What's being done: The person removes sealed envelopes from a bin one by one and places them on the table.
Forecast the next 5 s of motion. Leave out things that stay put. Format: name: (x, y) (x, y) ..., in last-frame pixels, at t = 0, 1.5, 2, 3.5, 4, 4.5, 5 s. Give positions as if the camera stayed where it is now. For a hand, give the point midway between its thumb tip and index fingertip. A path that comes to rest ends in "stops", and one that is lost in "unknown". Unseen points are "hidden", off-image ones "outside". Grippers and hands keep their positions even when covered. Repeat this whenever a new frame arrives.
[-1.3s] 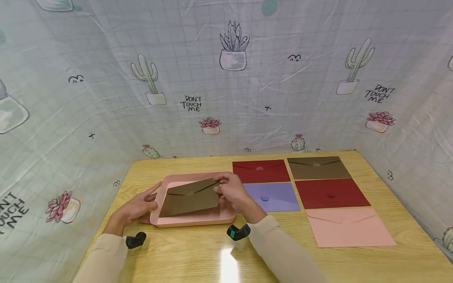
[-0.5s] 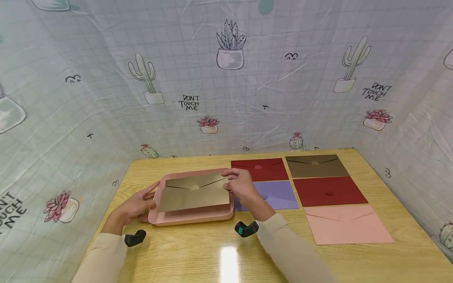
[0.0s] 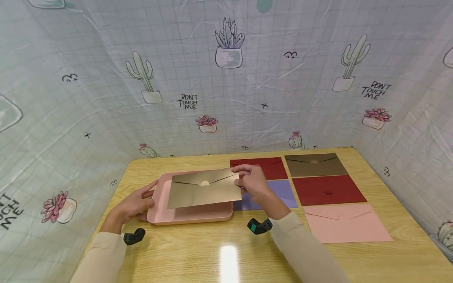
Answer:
gold envelope: (205, 189) (244, 199) (252, 204) (266, 214) (270, 218) (272, 221) (271, 225)
right hand: (231, 177) (271, 187) (279, 192) (293, 203) (297, 206) (299, 209) (298, 213)

